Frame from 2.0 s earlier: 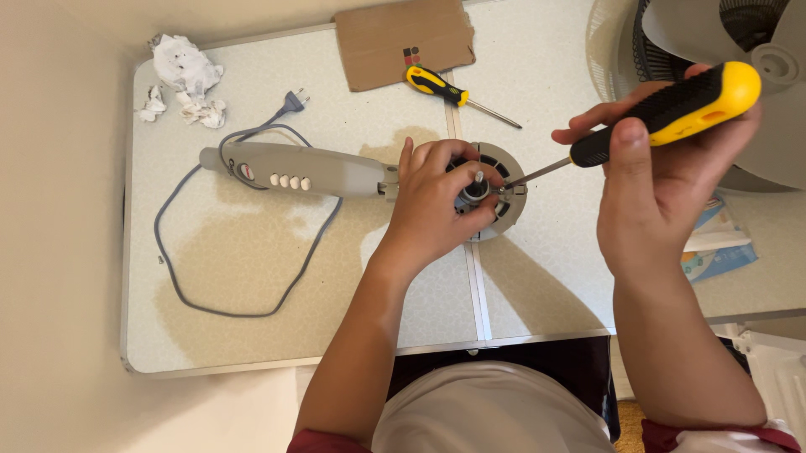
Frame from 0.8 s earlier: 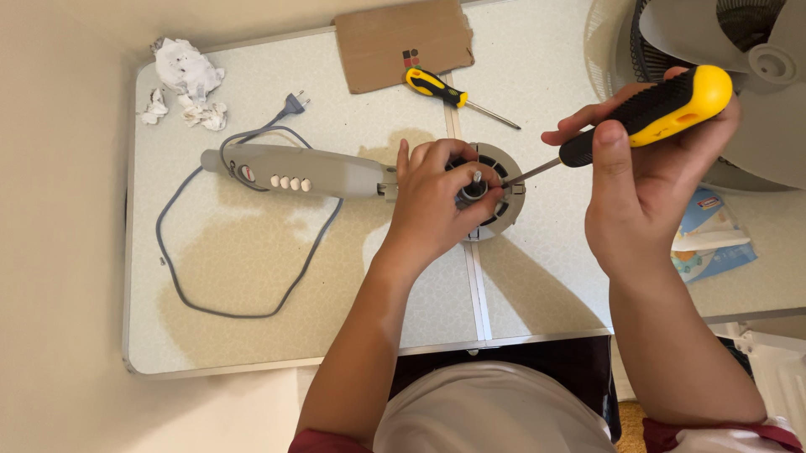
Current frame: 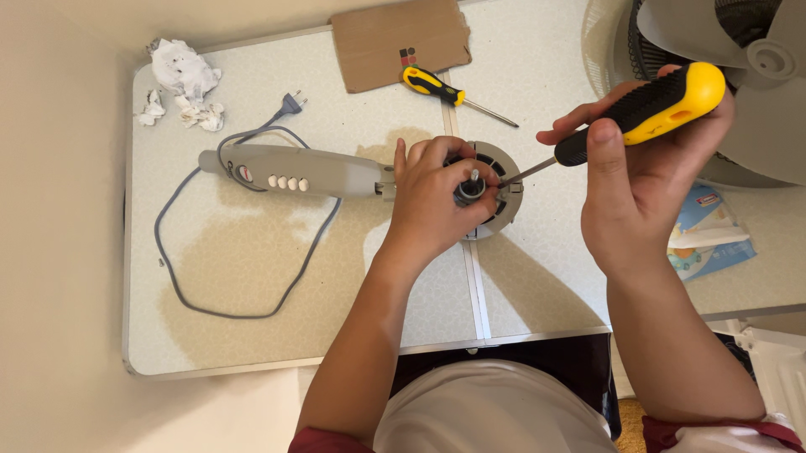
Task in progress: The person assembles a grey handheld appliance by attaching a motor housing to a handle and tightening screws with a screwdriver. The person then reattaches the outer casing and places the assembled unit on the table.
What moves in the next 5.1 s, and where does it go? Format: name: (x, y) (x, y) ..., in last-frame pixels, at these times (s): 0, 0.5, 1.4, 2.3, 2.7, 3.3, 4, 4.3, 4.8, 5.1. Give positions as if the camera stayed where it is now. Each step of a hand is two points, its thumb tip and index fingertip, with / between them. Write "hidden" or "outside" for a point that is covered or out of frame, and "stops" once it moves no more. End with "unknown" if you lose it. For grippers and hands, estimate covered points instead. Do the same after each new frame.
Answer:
large yellow and black screwdriver: (632, 122) (586, 128) (549, 115) (561, 110) (549, 113) (544, 120) (542, 120) (545, 117) (554, 111) (557, 114)
left hand: (495, 199)/(492, 190) (494, 204)/(495, 169) (496, 209)/(476, 162) stops
right hand: (596, 125)/(661, 94) (532, 136)/(649, 65) (539, 134)/(589, 56) (543, 110)/(573, 45) (540, 122)/(557, 52) (560, 119)/(570, 55) (554, 119)/(560, 57) (545, 120)/(574, 57) (549, 123)/(571, 55) (539, 121)/(574, 50)

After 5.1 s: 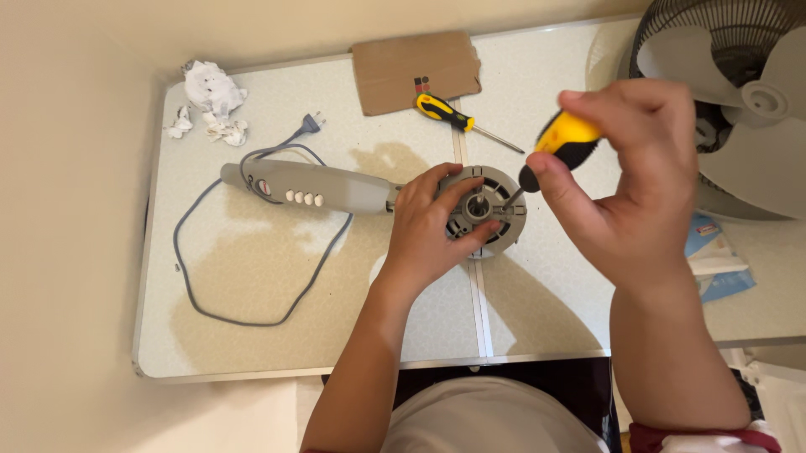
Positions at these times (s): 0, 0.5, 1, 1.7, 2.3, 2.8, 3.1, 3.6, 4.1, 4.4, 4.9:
large yellow and black screwdriver: (557, 147) (558, 146) (560, 152) (553, 156) (546, 157) (538, 146) (542, 152) (549, 166) (554, 168) (571, 183) (587, 194)
left hand: (495, 228)/(478, 183) (494, 227)/(476, 182) (493, 227)/(476, 183) (495, 227)/(477, 183) (494, 228)/(477, 183) (498, 237)/(478, 184) (505, 269)/(481, 181) (505, 272)/(475, 172) (508, 278)/(470, 164) (465, 289)/(450, 161) (463, 277)/(445, 178)
right hand: (540, 152)/(572, 92) (545, 155)/(572, 95) (539, 164)/(573, 88) (541, 164)/(555, 102) (554, 165)/(557, 100) (536, 167)/(549, 98) (513, 164)/(559, 99) (526, 180)/(567, 107) (531, 183)/(579, 119) (532, 199)/(587, 126) (552, 216)/(634, 160)

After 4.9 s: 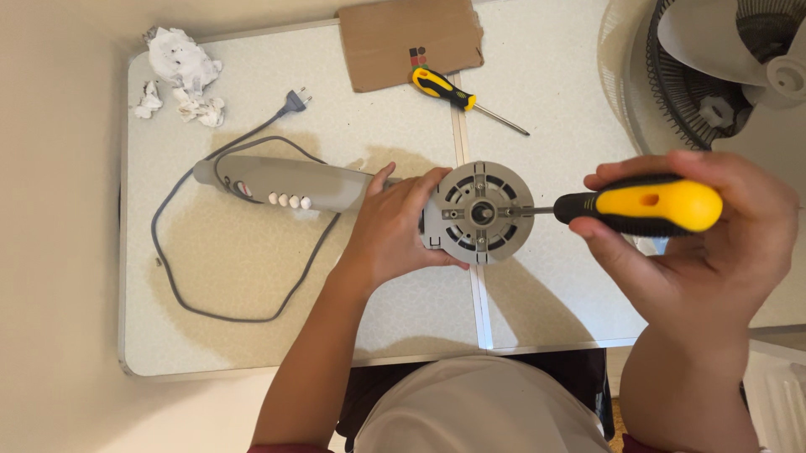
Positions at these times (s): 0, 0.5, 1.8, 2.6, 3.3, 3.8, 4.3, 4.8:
large yellow and black screwdriver: (617, 208) (599, 247) (670, 228) (685, 250) (673, 256) (643, 246) (613, 238) (593, 222)
left hand: (465, 275)/(446, 170) (472, 256)/(443, 163) stops
right hand: (573, 227)/(680, 174) (564, 271)/(643, 219) (677, 252)/(722, 227) (719, 255)/(727, 248) (738, 282)/(743, 266) (677, 289)/(729, 240) (604, 264)/(695, 211) (586, 251)/(653, 201)

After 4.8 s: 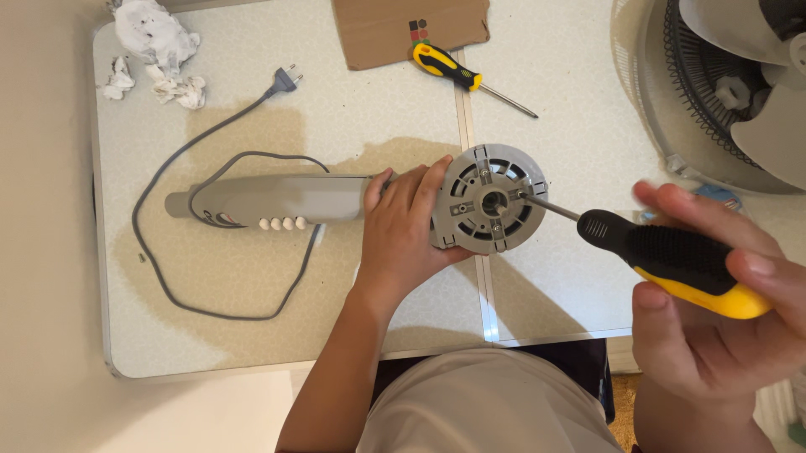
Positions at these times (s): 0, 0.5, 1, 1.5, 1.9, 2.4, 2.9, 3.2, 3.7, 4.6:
large yellow and black screwdriver: (642, 249) (622, 238) (612, 228) (606, 230) (605, 221) (592, 223) (601, 229) (613, 225) (623, 231) (629, 235)
left hand: (481, 257)/(449, 159) (481, 258)/(448, 160) (481, 257)/(448, 159) (482, 254)/(448, 159) (481, 253)/(447, 157) (480, 253)/(449, 159) (464, 249)/(449, 157) (452, 240)/(453, 159) stops
right hand: (630, 278)/(722, 234) (623, 269)/(694, 228) (607, 257)/(685, 209) (577, 253)/(651, 199) (587, 243)/(630, 182) (590, 252)/(636, 203) (601, 255)/(645, 215) (607, 250)/(667, 203) (606, 262)/(698, 202) (600, 264)/(692, 204)

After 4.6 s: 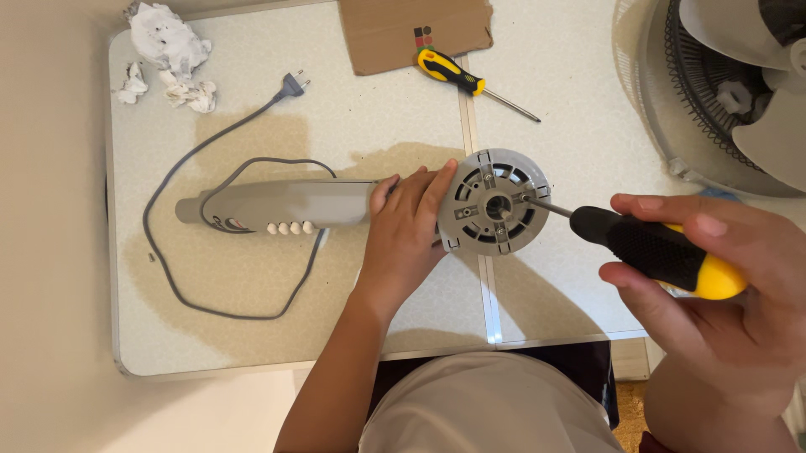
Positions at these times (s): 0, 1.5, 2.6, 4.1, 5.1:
large yellow and black screwdriver: (632, 240) (608, 184) (595, 100) (628, 113) (604, 121)
left hand: (455, 240)/(452, 162) (452, 246)/(446, 159) (483, 247)/(448, 130) (516, 228)/(484, 124) (516, 226)/(486, 120)
right hand: (603, 269)/(695, 209) (573, 193)/(622, 119) (567, 112)/(610, 29) (580, 104)/(647, 48) (598, 126)/(628, 44)

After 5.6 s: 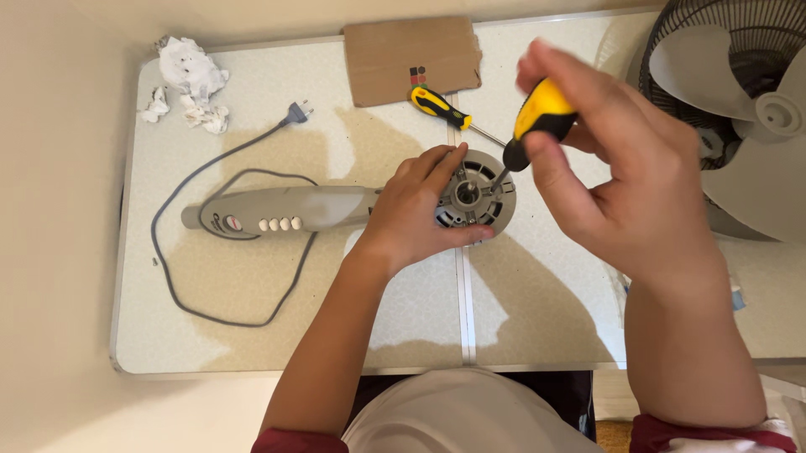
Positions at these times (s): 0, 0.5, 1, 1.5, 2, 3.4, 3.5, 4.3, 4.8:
large yellow and black screwdriver: (536, 126) (531, 125) (526, 125) (533, 115) (540, 116) (550, 117) (545, 121) (574, 114) (540, 104)
right hand: (533, 131)/(545, 51) (516, 151)/(534, 61) (508, 154)/(542, 63) (506, 135)/(562, 72) (491, 98)/(513, 86) (526, 107)/(551, 65) (522, 101)/(524, 76) (544, 50)/(557, 75) (501, 71)/(517, 85)

